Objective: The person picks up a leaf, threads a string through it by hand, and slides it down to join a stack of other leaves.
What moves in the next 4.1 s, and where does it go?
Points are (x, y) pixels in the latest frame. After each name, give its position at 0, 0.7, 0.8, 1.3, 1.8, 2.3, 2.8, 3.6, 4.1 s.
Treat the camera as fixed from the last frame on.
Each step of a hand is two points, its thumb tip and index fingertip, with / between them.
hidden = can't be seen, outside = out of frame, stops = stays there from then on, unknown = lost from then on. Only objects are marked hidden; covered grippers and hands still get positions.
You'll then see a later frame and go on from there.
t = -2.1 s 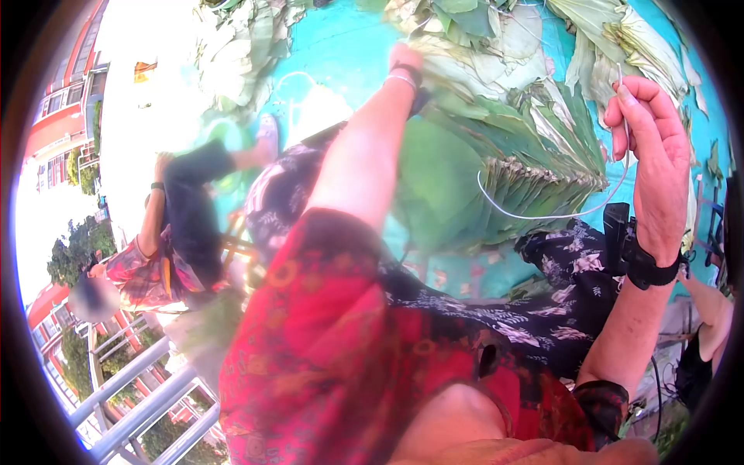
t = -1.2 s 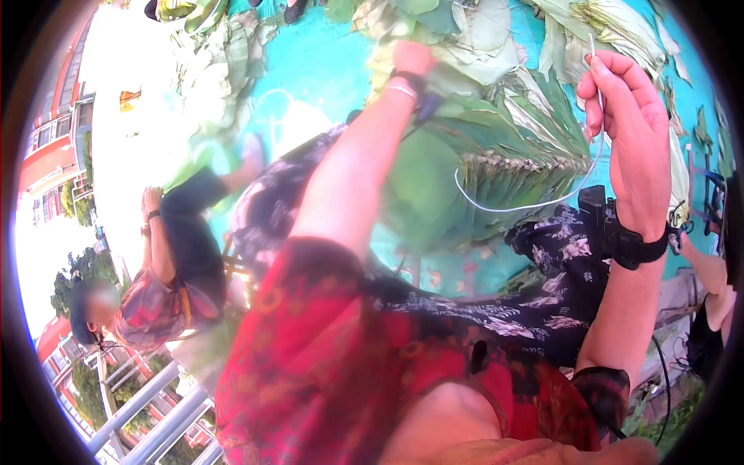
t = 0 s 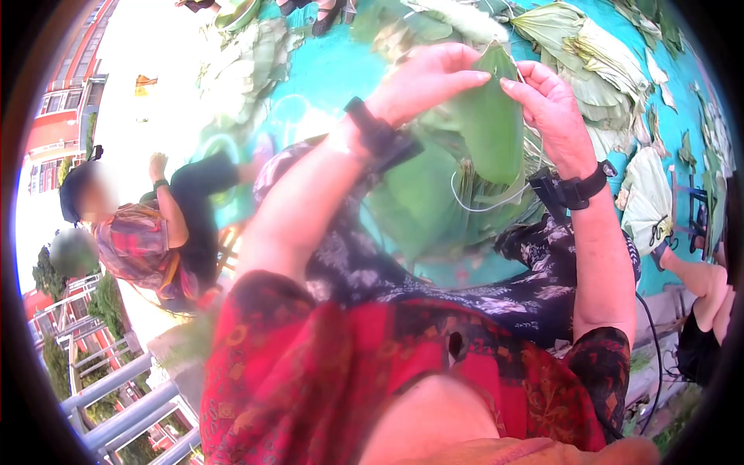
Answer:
white string: (514, 196) (499, 205) (497, 206) (488, 212) (512, 180) (509, 178) (512, 202) (512, 134) (517, 139)
smooth green leaf: (493, 116) (460, 141) (460, 142) (462, 138) (461, 132) (456, 141) (449, 159) (425, 194) (418, 196)
left hand: (488, 79)/(491, 71) (478, 75)/(485, 76) (479, 75)/(484, 75) (484, 81)/(487, 78) (477, 78)/(480, 76) (481, 92)/(483, 89) (485, 113)/(488, 108) (453, 171)/(452, 159) (442, 169)/(441, 160)
right hand: (509, 78)/(502, 69) (500, 83)/(487, 77) (502, 85)/(492, 79) (501, 92)/(488, 88) (501, 101)/(492, 102) (504, 73)/(499, 59) (487, 98)/(480, 93) (556, 36)/(542, 29) (580, 33)/(560, 26)

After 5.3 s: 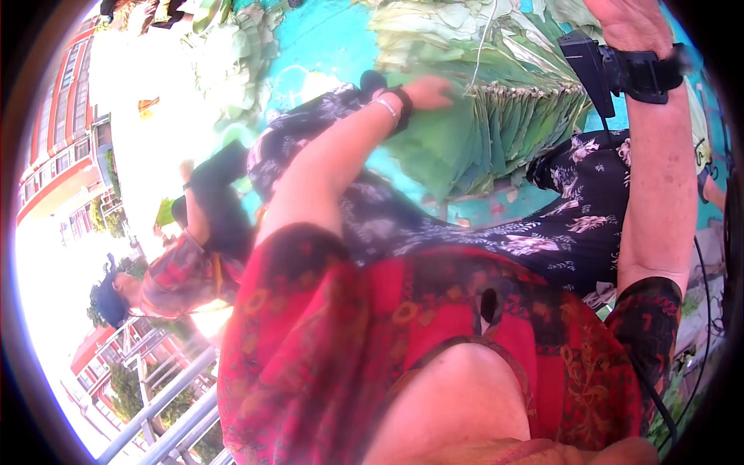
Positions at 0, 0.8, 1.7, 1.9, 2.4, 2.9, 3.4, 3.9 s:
white string: (481, 44) (482, 46) (537, 42) (532, 49) (511, 60) (513, 63) (514, 62) (522, 89)
left hand: (449, 106)/(450, 91) (467, 125)/(448, 123) (399, 45)/(399, 42) (379, 29)/(376, 23) (376, 23)/(376, 24) (379, 16)/(377, 18) (385, 12)/(379, 12) outside

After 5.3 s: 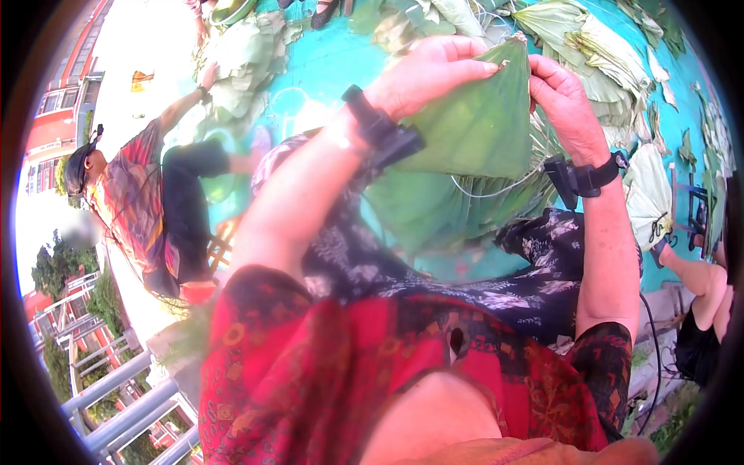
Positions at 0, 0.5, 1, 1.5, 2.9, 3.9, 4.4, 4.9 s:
white string: (511, 186) (511, 187) (511, 188) (511, 189) (505, 146) (563, 109) (566, 109) (486, 173)
broad light green leaf: (474, 126) (471, 138) (478, 143) (470, 131) (447, 143) (482, 113) (482, 120) (440, 173)
left hand: (498, 70)/(502, 72) (495, 73)/(502, 73) (499, 78)/(508, 74) (488, 61)/(495, 62) (490, 95)/(492, 94) (415, 71)/(415, 67) (405, 81)/(414, 76) (441, 119)/(443, 97)
right hand: (524, 80)/(506, 67) (520, 82)/(508, 62) (515, 84)/(503, 69) (511, 90)/(498, 75) (494, 98)/(496, 95) (563, 83)/(576, 98) (564, 84)/(576, 96) (483, 134)/(486, 141)

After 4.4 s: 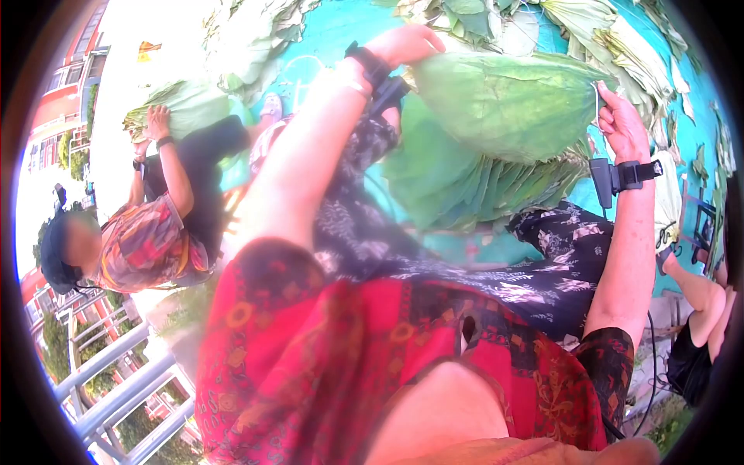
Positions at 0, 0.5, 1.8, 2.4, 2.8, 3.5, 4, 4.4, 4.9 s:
white string: (596, 107) (512, 160) (468, 172) (453, 162) (447, 146) (455, 128) (473, 179) (523, 174) (535, 160)
broad light green leaf: (507, 105) (461, 155) (432, 168) (428, 173) stops
torn dark green leaf: hidden hidden hidden hidden hidden (457, 64) (464, 51) (514, 70) (538, 105)
left hand: (433, 55)/(441, 52) (470, 99)/(472, 76) (463, 148)/(464, 137) (461, 115)/(466, 110) (420, 37)/(420, 37) (420, 43)/(409, 42) (430, 17)/(425, 17) (507, 25)/(498, 14) (530, 66)/(531, 60)
right hand: (597, 81)/(608, 95) (512, 120)/(515, 127) (449, 225)/(462, 222) (465, 212)/(479, 206) (461, 196)/(473, 196) (473, 177)/(478, 176) (500, 139)/(504, 144) (535, 88)/(548, 63) (559, 81)/(548, 72)

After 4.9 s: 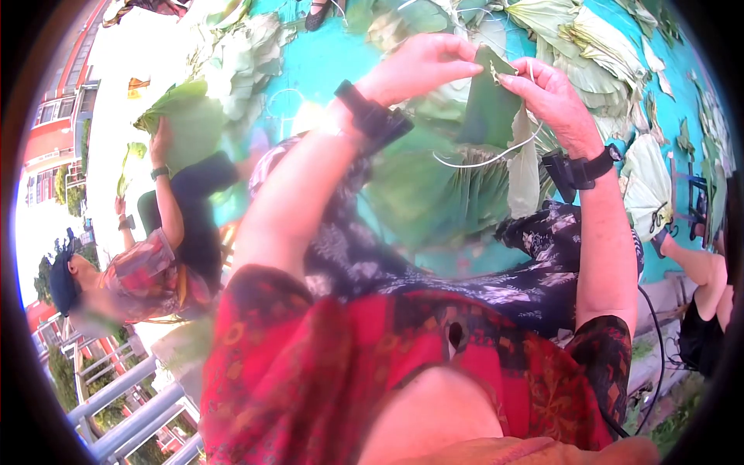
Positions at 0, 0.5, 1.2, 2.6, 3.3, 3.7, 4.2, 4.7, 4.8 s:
white string: (494, 159) (505, 162) (519, 121) (512, 116) (524, 108) (528, 108) (534, 117) stops
torn dark green leaf: (491, 107) (480, 125) (511, 78) (500, 80) (486, 70) (487, 69) (491, 84) (487, 71) (487, 70)
left hand: (477, 72)/(479, 66) (488, 96)/(488, 92) (441, 47)/(443, 52) (461, 71)/(460, 65) (420, 20)/(427, 25) (425, 20)/(436, 30) (451, 39)/(457, 45) (440, 27)/(441, 25) (436, 24)/(437, 26)
right hand: (505, 80)/(496, 74) (508, 78)/(503, 80) (571, 50)/(573, 59) (562, 43)/(564, 51) (569, 48)/(582, 51) (574, 46)/(572, 33) (578, 53)/(572, 38) stops

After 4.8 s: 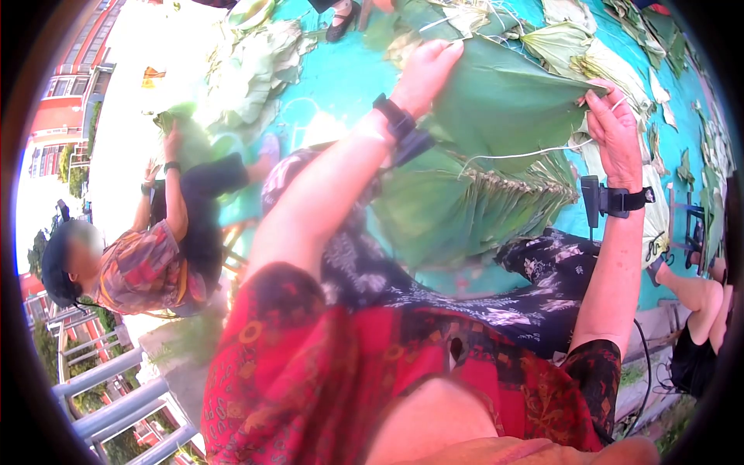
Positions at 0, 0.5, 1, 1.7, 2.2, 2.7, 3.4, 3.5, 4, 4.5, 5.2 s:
white string: (544, 150) (544, 151) (546, 157) (573, 146) (531, 172) (516, 200) (524, 193) (525, 191) (531, 185) (529, 158) (521, 129)
torn dark green leaf: (506, 105) (501, 102) (506, 110) (523, 103) (479, 156) (465, 163) (471, 177) (471, 177) (474, 176) (468, 164) (439, 184)
left hand: (462, 55)/(461, 55) (454, 45)/(459, 50) (455, 50)/(460, 55) (470, 89)/(467, 92) (520, 109)/(523, 91) (507, 109)/(510, 111) (513, 121)/(518, 120) (515, 122)/(521, 120) (520, 127)/(531, 124) (505, 103)/(509, 101) (483, 141)/(480, 132)
right hand: (592, 96)/(587, 81) (590, 96)/(585, 82) (589, 97)/(585, 89) (606, 101)/(613, 108) (537, 108)/(531, 99) (516, 123)/(510, 114) (507, 126)/(503, 111) (506, 126)/(501, 102) (500, 133)/(494, 99) (525, 104)/(526, 88) (583, 82)/(570, 72)

